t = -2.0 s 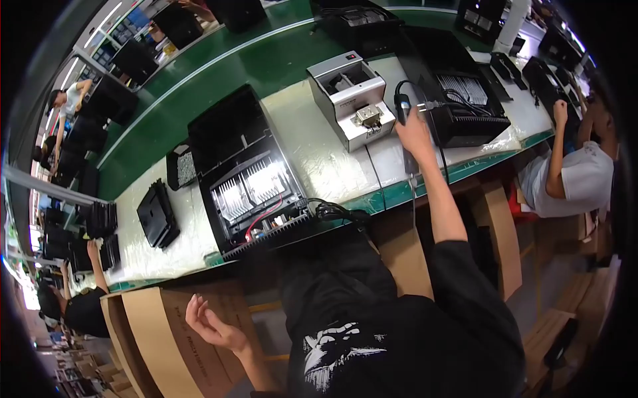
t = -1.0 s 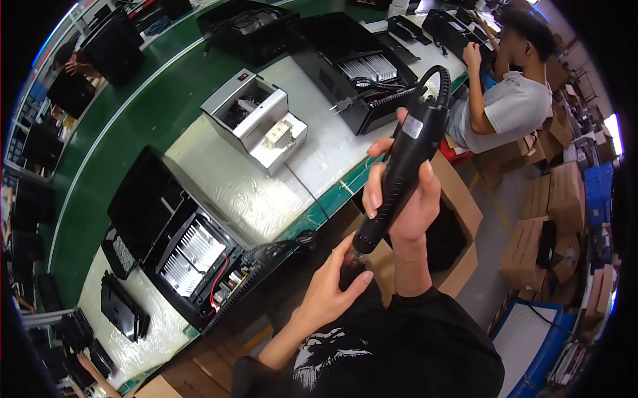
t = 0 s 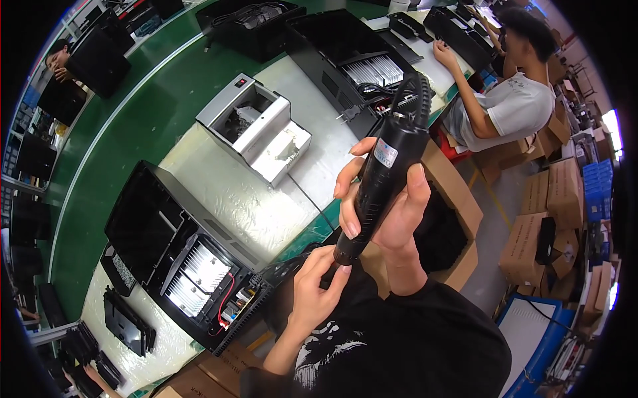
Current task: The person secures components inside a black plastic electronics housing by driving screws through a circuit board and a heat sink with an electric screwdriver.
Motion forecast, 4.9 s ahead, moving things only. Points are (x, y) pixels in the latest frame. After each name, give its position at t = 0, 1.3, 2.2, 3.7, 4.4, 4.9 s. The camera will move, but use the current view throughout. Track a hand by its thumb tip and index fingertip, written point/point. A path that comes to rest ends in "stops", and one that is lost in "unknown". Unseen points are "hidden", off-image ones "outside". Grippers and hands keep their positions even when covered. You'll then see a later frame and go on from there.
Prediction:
black electric screwdriver: (383, 187) (486, 167) (366, 153) (337, 243) (513, 250) (359, 326)
black plastic electronics housing: (182, 256) (217, 246) (211, 234) (225, 240) stops
left hand: (346, 265)/(344, 249) (220, 314)/(184, 281) (198, 292)/(181, 266) (124, 262)/(122, 261) (165, 283)/(150, 267) (207, 296)/(179, 269)
right hand: (427, 162)/(352, 151) (532, 165)/(494, 93) (391, 131)/(358, 105) (332, 280)/(317, 239) (565, 275)/(553, 252) outside/(354, 343)

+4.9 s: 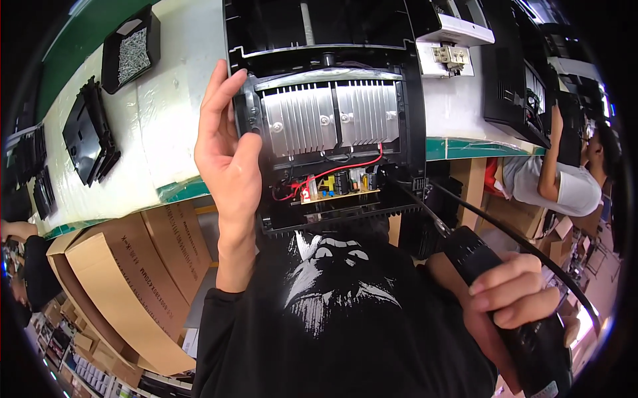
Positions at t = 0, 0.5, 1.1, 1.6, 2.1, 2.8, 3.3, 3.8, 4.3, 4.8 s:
black electric screwdriver: (506, 303) (503, 298) (507, 286) (494, 282) (537, 300) (569, 254) (564, 249) (564, 247) (561, 262) (553, 293)
black plastic electronics housing: (325, 85) (327, 85) (329, 85) (333, 89) (327, 74) (313, 30) stops
small silver screw: hidden hidden hidden hidden hidden hidden hidden hidden (202, 67) (299, 96)
left hand: (250, 135)/(244, 72) (250, 136)/(248, 77) (249, 142)/(250, 80) (251, 141)/(249, 72) (250, 134)/(242, 72) (132, 61)/(132, 41) (143, 51)/(140, 51) (142, 48)/(140, 49) (174, 57)/(200, 61) (255, 84)/(292, 96)
right hand: (491, 392)/(569, 324) (484, 389)/(523, 301) (532, 341)/(523, 284) (489, 372)/(554, 283) (539, 378)/(581, 315) (586, 297)/(587, 267) (585, 299)/(586, 263) (588, 306)/(588, 268) (574, 328)/(583, 293) (551, 354)/(562, 327)

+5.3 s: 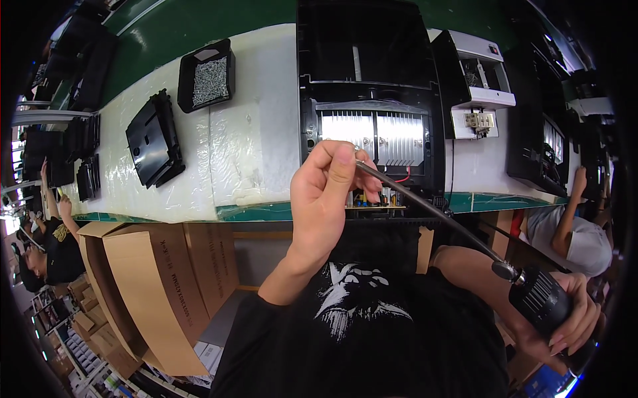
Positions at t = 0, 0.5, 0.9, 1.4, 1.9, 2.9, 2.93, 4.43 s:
black electric screwdriver: (548, 308) (548, 309) (550, 312) (539, 331) (435, 302) (378, 292) (379, 291) (552, 296)
small silver screw: (356, 161) (360, 159) (367, 170) (364, 199) hidden hidden hidden hidden
left hand: (341, 148)/(362, 159) (343, 150)/(361, 159) (360, 159)/(367, 165) (292, 158)/(310, 160) (289, 168)/(291, 163) (284, 171)/(295, 172) (284, 171)/(295, 172) (312, 188)/(307, 180)
right hand: (547, 378)/(559, 348) (549, 379)/(561, 354) (554, 381)/(565, 355) (539, 379)/(552, 364) (418, 376)/(448, 346) (351, 345)/(375, 319) (351, 347)/(376, 322) unknown

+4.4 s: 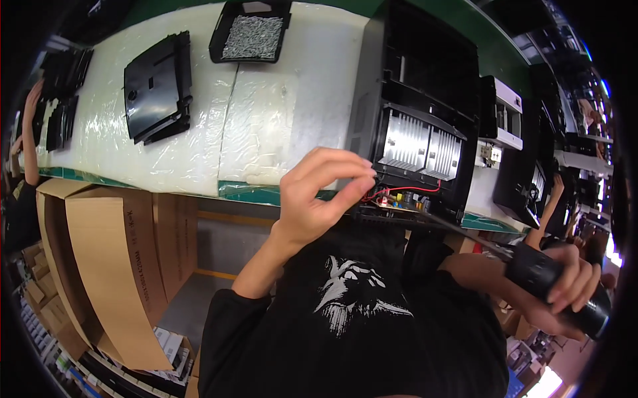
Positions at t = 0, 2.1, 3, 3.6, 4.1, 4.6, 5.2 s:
black electric screwdriver: (553, 287) (564, 205) (540, 185) (536, 182) (542, 175) (562, 253) (562, 257)
black plastic electronics housing: (419, 117) (386, 159) (388, 158) (393, 161) (394, 155) (405, 150) (405, 150)
left hand: (366, 180)/(366, 171) (326, 225)/(318, 157) (323, 225)/(312, 160) (328, 228)/(318, 162) (329, 222)/(321, 154) (254, 59)/(253, 36) (246, 40)/(240, 40)

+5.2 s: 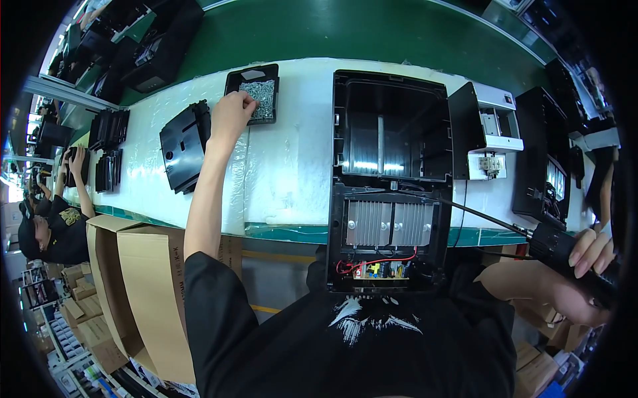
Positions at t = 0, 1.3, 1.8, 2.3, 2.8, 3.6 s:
black electric screwdriver: (573, 261) (569, 284) (565, 292) (554, 328) (566, 221) (503, 81)
black plastic electronics housing: (391, 183) (391, 183) (391, 183) (391, 183) (391, 183) (367, 193)
small silver screw: hidden (360, 182) (366, 192) (355, 208) (380, 156) (339, 146)
left hand: (254, 103)/(250, 104) (351, 186)/(348, 166) (358, 197)/(353, 181) (352, 207)/(345, 197) (339, 231)/(316, 176) (293, 205)/(326, 158)

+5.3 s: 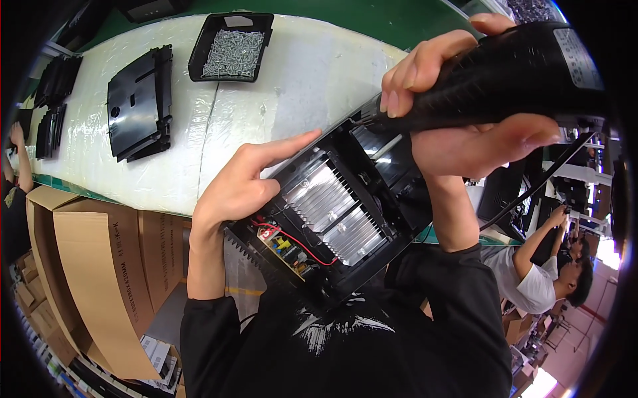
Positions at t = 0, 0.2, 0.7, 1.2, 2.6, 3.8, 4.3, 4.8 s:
black electric screwdriver: (488, 85) (483, 76) (477, 73) (485, 59) (519, 307) (523, 287) (525, 287) (528, 294)
black plastic electronics housing: (349, 189) (348, 187) (350, 186) (353, 181) (357, 122) (359, 117) stops
left hand: (269, 189)/(318, 136) (270, 187)/(318, 135) (269, 188)/(317, 137) (267, 186)/(317, 134) (429, 86)/(434, 103) (227, 51)/(227, 46) (236, 51)/(232, 48) (246, 44)/(249, 50)
right hand: (577, 217)/(473, 31) (571, 192)/(456, 26) (556, 164)/(438, 27) (546, 127)/outside (532, 322)/(547, 291) (537, 308)/(553, 266) (539, 310)/(556, 266) (542, 324)/(560, 276)

